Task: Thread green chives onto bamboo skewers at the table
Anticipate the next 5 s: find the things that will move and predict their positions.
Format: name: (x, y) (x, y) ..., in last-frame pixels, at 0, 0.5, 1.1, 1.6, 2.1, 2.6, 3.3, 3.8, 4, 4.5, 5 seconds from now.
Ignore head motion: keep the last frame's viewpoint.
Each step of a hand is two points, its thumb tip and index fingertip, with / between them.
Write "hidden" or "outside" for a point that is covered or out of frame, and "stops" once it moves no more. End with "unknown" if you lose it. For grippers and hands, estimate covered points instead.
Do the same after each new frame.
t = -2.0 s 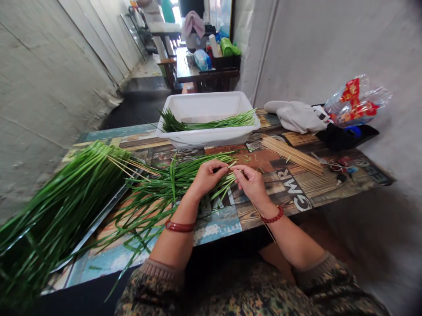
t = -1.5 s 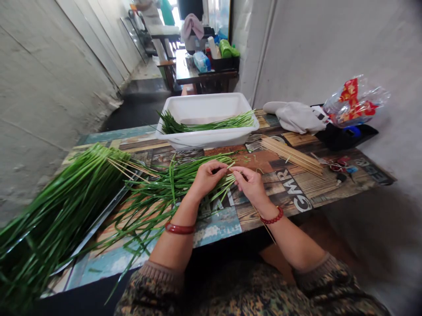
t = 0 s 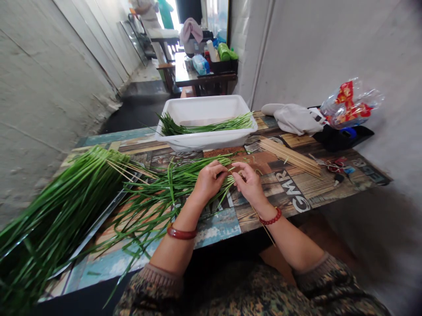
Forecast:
single green chive stalk: hidden hidden hidden hidden hidden hidden (195, 179) (201, 178) stops
left hand: (227, 172)/(230, 175) (228, 175)/(233, 179) (230, 179)/(232, 181) (217, 166)/(222, 164) (217, 170)/(220, 173) (219, 170)/(220, 174) (213, 170)/(216, 168) (224, 168)/(226, 167) (226, 170)/(227, 171) (227, 170)/(228, 172) (227, 171)/(228, 174)
right hand: (233, 173)/(232, 166) (234, 171)/(235, 170) (232, 170)/(232, 172) (230, 173)/(230, 176) (228, 174)/(229, 178) (228, 175)/(229, 178) (227, 175)/(229, 178) (229, 174)/(227, 173) stops

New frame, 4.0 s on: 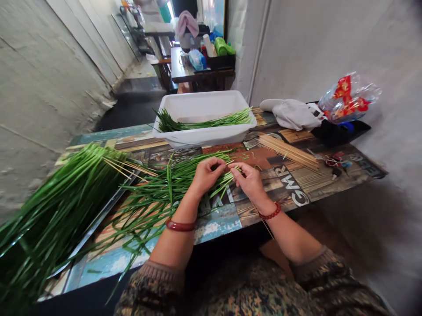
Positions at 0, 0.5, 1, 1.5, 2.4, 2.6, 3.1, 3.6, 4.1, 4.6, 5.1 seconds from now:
left hand: (225, 165)/(226, 167) (227, 166)/(228, 167) (227, 166)/(228, 170) (227, 166)/(228, 169) (227, 166)/(228, 170) (227, 166)/(227, 171) (227, 166)/(227, 171) (228, 168)/(228, 172) (226, 168)/(226, 171) (228, 169)/(228, 173) (233, 175)/(231, 181)

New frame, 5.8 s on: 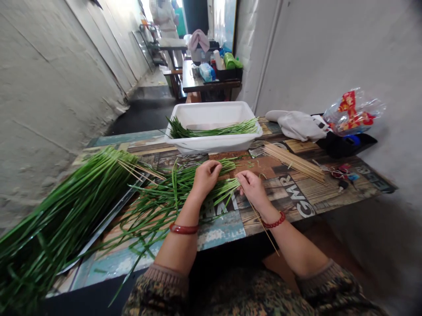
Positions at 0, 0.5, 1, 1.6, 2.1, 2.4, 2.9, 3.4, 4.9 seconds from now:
left hand: (222, 167)/(224, 168) (220, 171)/(221, 170) (222, 172)/(228, 169) (230, 173)/(232, 174) (231, 173)/(233, 177) stops

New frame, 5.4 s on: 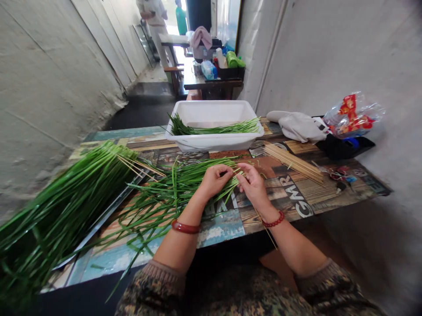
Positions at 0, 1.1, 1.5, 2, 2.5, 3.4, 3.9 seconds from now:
bunch of skewered green chives: (225, 190) (222, 178) (221, 178) (223, 175) (221, 170) (222, 171) (224, 175)
left hand: (232, 172)/(234, 177) (231, 172)/(229, 178) (231, 173)/(229, 177) (234, 182)/(229, 166) (225, 173)/(225, 173) (228, 175)/(228, 176) (231, 178)/(231, 166)
right hand: (237, 175)/(238, 167) (243, 171)/(235, 175) (235, 177)/(232, 182) (236, 174)/(233, 180) (233, 174)/(233, 182) (232, 176)/(236, 187) (234, 175)/(235, 183)

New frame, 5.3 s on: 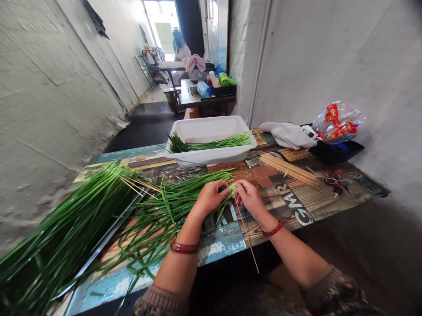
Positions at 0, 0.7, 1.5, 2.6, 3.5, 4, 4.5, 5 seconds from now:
bamboo skewer: (245, 228) (241, 186) (245, 180) (245, 183) (248, 183) (255, 194) (254, 194) (250, 188)
bunch of skewered green chives: (222, 198) (216, 186) (217, 180) (218, 182) (222, 191) (224, 207) (224, 209) (223, 198)
left hand: (230, 190)/(230, 192) (223, 179)/(223, 177) (226, 177)/(224, 185) (225, 178)/(223, 188) (220, 178)/(221, 178) (220, 182)/(224, 183) (227, 193)/(226, 192) (216, 185)/(220, 180)
right hand: (236, 184)/(233, 189) (230, 181)/(229, 185) (231, 178)/(228, 183) (230, 179)/(230, 185) (232, 178)/(233, 185) (239, 196)/(241, 200) (237, 201)/(238, 201) (232, 184)/(232, 189)

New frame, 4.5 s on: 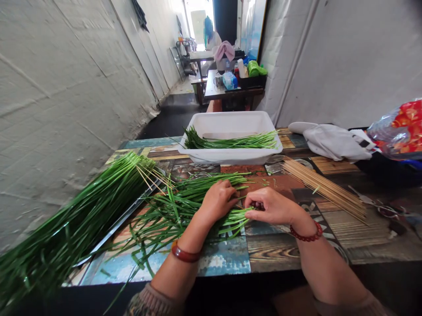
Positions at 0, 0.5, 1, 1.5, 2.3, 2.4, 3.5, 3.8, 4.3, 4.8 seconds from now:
bamboo skewer: (269, 211) (266, 202) (264, 199) (262, 200) (262, 199) (262, 199) (261, 200) (265, 198) (260, 197) (260, 199)
bunch of skewered green chives: (231, 220) (231, 207) (231, 203) (230, 204) (231, 203) (231, 203) (231, 205) (235, 202) (230, 194) (231, 197)
left hand: (237, 199)/(236, 198) (226, 189)/(231, 184) (233, 184)/(234, 184) (235, 187)/(236, 187) (234, 186)/(235, 188) (234, 186)/(235, 189) (238, 189)/(240, 194) (240, 192)/(243, 196) (234, 186)/(236, 192) (238, 189)/(236, 197)
right hand: (246, 214)/(248, 214) (243, 193)/(243, 198) (243, 189)/(239, 191) (242, 190)/(236, 187) (243, 188)/(236, 187) (243, 188)/(236, 187) (243, 186)/(243, 187) (252, 178)/(244, 181) (243, 189)/(239, 175) (241, 190)/(239, 183)

